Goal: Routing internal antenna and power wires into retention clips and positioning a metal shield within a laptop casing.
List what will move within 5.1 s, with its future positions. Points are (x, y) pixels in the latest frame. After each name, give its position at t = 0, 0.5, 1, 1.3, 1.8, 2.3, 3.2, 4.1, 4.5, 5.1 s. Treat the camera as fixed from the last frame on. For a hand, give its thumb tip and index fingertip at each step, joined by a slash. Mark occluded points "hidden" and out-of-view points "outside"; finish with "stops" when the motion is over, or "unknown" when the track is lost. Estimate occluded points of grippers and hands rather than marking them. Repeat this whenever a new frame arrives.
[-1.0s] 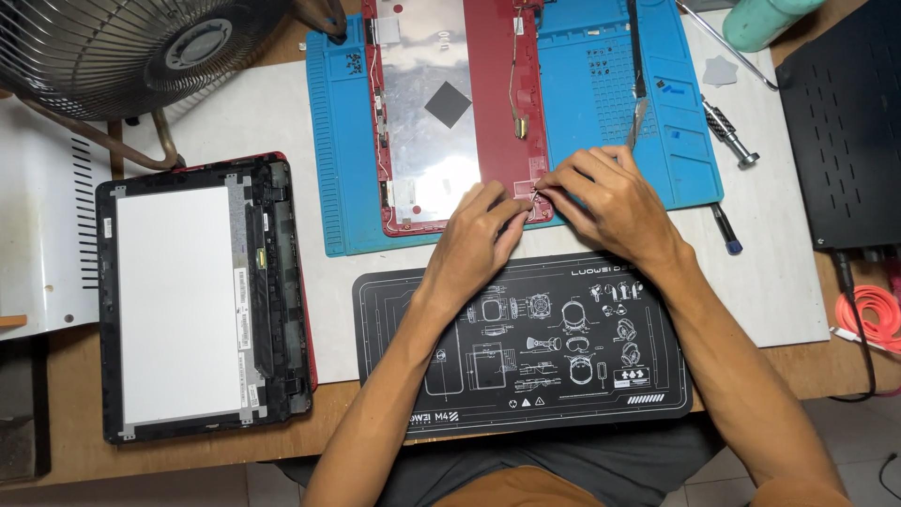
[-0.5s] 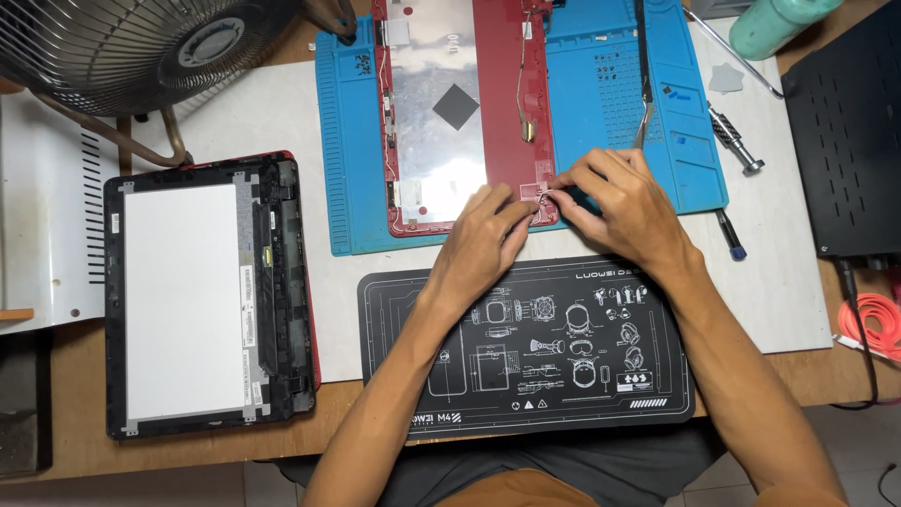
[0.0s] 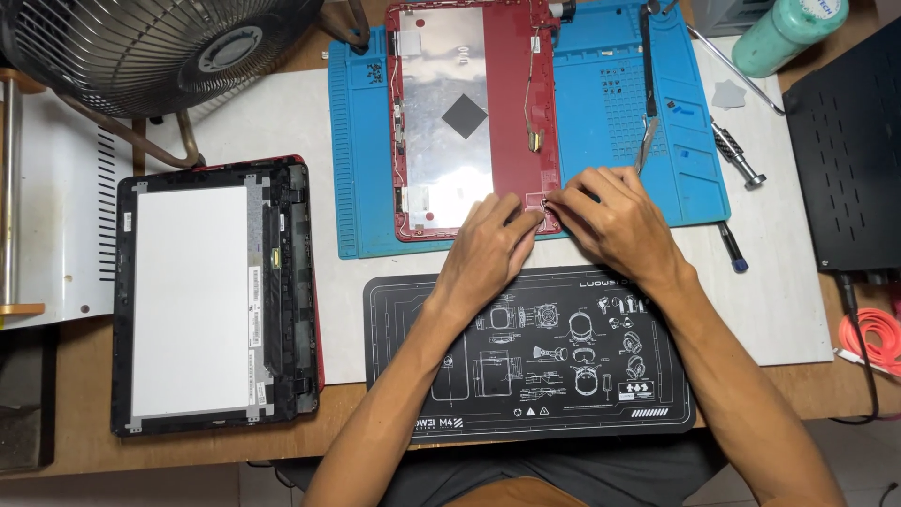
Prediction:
thin black and white antenna wires: (546, 203) (548, 203) (546, 205) (549, 200) (548, 203) (550, 204) (557, 199) (568, 196) stops
left hand: (535, 228)/(539, 221) (537, 229)/(543, 218) (537, 232)/(544, 218) (537, 230)/(540, 223) (536, 232)/(540, 221) (534, 228)/(544, 217) (538, 226)/(544, 210) (538, 232)/(551, 209) stops
right hand: (555, 202)/(557, 204) (555, 203)/(555, 204) (555, 206)/(551, 204) (558, 199)/(555, 196) (553, 204)/(555, 201) (559, 198)/(557, 203) (575, 195)/(573, 201) (580, 184)/(581, 187) stops

